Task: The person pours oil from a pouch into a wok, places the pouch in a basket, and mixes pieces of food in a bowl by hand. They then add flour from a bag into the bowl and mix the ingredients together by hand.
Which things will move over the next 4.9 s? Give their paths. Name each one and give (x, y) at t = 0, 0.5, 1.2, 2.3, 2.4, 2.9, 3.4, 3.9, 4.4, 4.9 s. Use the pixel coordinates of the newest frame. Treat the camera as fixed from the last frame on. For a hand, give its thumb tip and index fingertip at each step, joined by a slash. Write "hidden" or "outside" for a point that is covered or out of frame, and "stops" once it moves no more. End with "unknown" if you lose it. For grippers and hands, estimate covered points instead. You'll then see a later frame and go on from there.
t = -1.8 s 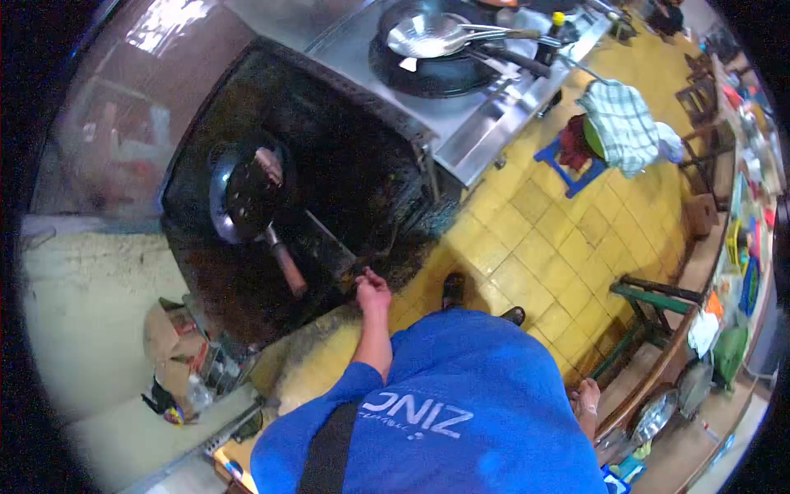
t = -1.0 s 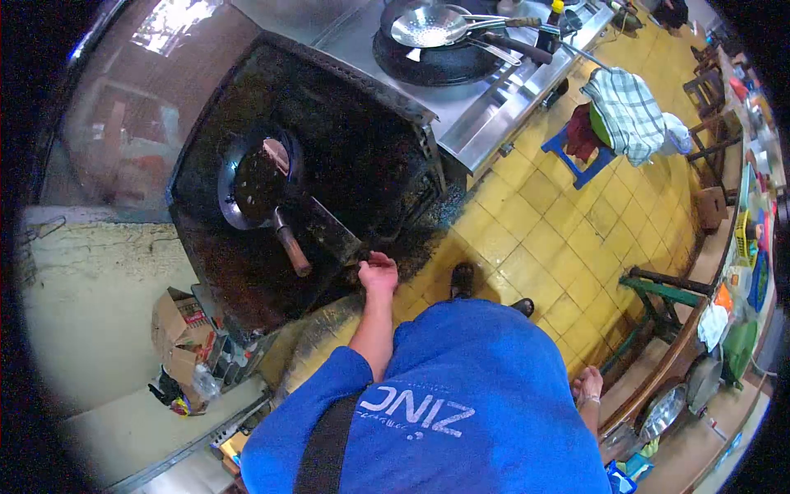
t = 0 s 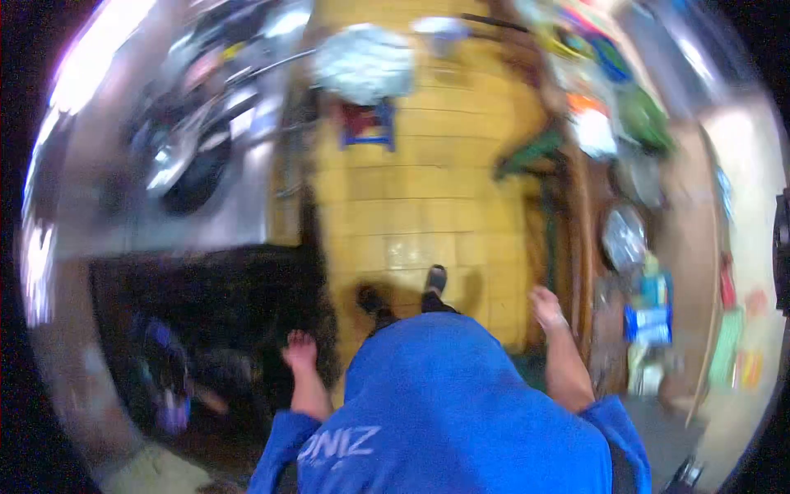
blue and white flour bag: (648, 325) (648, 325) (637, 320) (673, 324) (674, 327) (685, 311) (655, 275) (661, 257) (669, 250) (671, 246)
left hand: (285, 339)/(291, 329) (328, 239)/(338, 249) (589, 213)/(586, 219) (698, 315)/(694, 307) (697, 318)/(695, 310) (710, 309)/(708, 303) (660, 237)/(660, 239) (657, 237)/(663, 230) (669, 252)/(682, 237) (670, 251)/(681, 237)
right hand: (531, 291)/(529, 287) (543, 377)/(538, 379) (662, 334)/(664, 334) (694, 338)/(690, 335) (694, 343)/(690, 339) (659, 321)/(660, 306) (678, 291)/(679, 293) (689, 256)/(692, 260) (690, 238)/(694, 238) (694, 235)/(699, 233)

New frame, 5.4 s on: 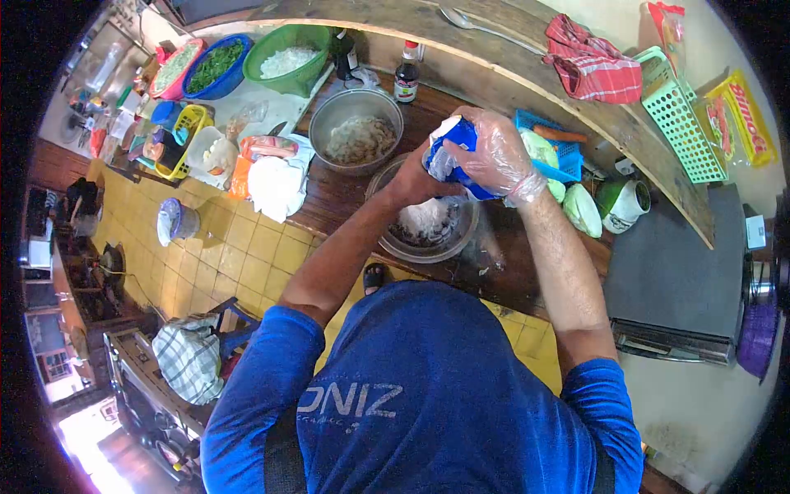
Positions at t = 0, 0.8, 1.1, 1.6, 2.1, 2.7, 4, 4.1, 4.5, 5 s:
blue and white flour bag: (459, 157) (453, 175) (455, 172) (500, 198) (482, 209) (502, 198) (522, 156) stops
left hand: (462, 191)/(456, 133) (427, 187)/(419, 144) (450, 210)/(458, 157) (470, 209)/(477, 173) (496, 169)/(494, 169) (520, 150)/(526, 143) (345, 266)/(343, 250) (340, 271)/(338, 255) (389, 240)/(389, 234) (392, 238)/(393, 234)
right hand: (451, 139)/(459, 111) (456, 153)/(468, 142) (438, 152)/(452, 142) (520, 172)/(524, 173) (523, 220)/(501, 216) (521, 214)/(507, 222) (401, 220)/(397, 199) (403, 217)/(398, 198) (397, 205)/(398, 182) (422, 231)/(413, 208)

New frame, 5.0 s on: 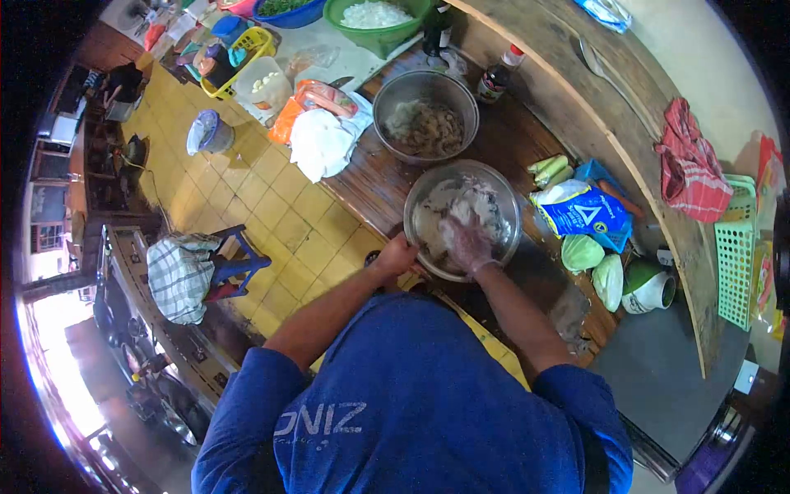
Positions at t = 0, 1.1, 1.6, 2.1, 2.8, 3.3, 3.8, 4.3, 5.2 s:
steel mixing bowl with food pieces: (462, 221) (464, 219) (464, 220) (463, 220) (464, 222) (463, 219) (464, 220) (467, 226) (467, 241)
right hand: (455, 244)/(454, 217) (457, 242)/(450, 207) (438, 219)/(440, 189) (463, 195)/(467, 185) (471, 215)/(475, 193) (438, 218)/(443, 196) (434, 217)/(443, 196) (468, 213)/(473, 192) (476, 226)/(488, 207)

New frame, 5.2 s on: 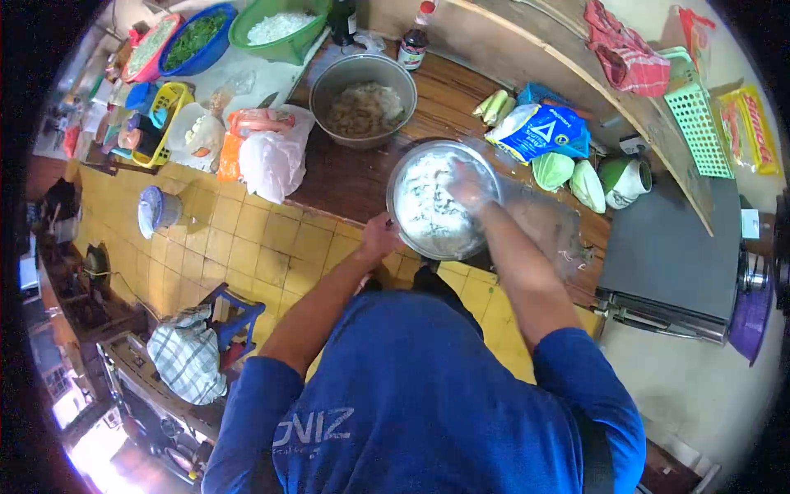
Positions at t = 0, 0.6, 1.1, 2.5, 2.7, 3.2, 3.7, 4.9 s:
blue and white flour bag: (537, 132) (537, 132) (547, 143) (505, 149) (506, 151) (503, 152) (515, 167) (540, 141)
left hand: (396, 221)/(398, 218) (506, 155)/(512, 130) (569, 135)/(568, 132) (474, 152)/(471, 130) (499, 185)/(500, 128) (507, 185)/(511, 142) (516, 164)/(515, 140) (545, 99)/(539, 107)
right hand: (448, 181)/(452, 160) (473, 234)/(462, 220) (548, 215)/(536, 205) (556, 166)/(557, 147) (550, 165)/(544, 147) (549, 161)/(543, 145) (553, 186)/(548, 172) (539, 203)/(526, 196)

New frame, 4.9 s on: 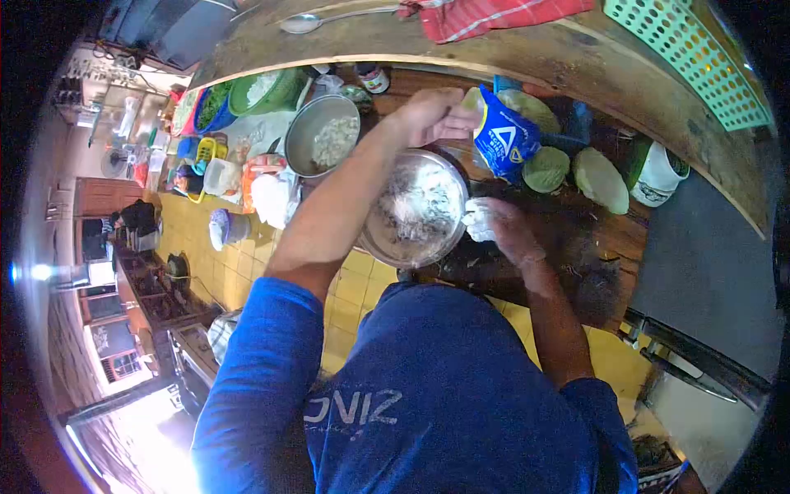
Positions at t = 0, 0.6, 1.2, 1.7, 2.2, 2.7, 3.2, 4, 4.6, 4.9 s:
left hand: (458, 89)/(469, 99) (318, 314)/(325, 312) (378, 253)/(384, 256) (382, 250)/(391, 247) (383, 248)/(387, 245) (384, 245)/(391, 245) (377, 244)/(383, 242) (380, 244)/(389, 248) (378, 243)/(385, 242) (386, 244)/(391, 243)
right hand: (479, 214)/(471, 206) (404, 201)/(397, 184) (393, 214)/(386, 192) (404, 220)/(395, 191) (385, 223)/(381, 193) (394, 202)/(395, 192) (397, 209)/(397, 186) (416, 216)/(399, 188) (406, 194)/(405, 184) (394, 219)/(389, 186)

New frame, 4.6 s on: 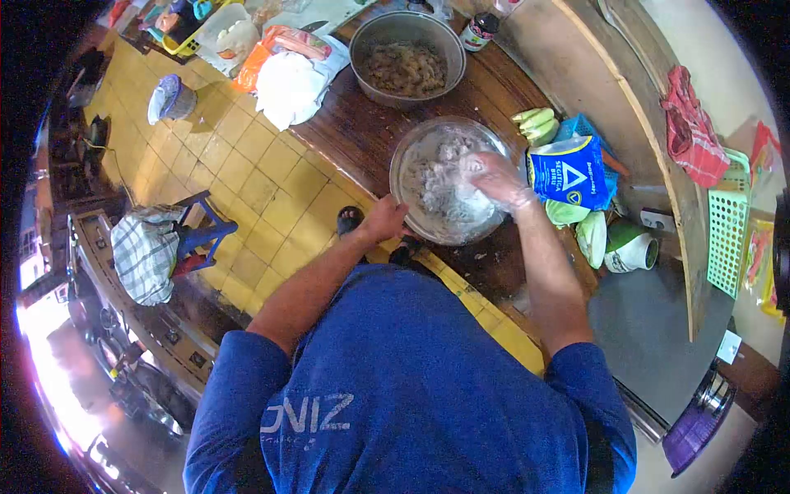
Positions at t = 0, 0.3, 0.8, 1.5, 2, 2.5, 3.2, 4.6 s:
right hand: (469, 171)/(468, 159) (433, 184)/(443, 148) (431, 157)/(439, 151) (454, 172)/(451, 152) (443, 184)/(452, 153) (492, 173)/(481, 152) (472, 177)/(473, 151) (496, 175)/(489, 154)

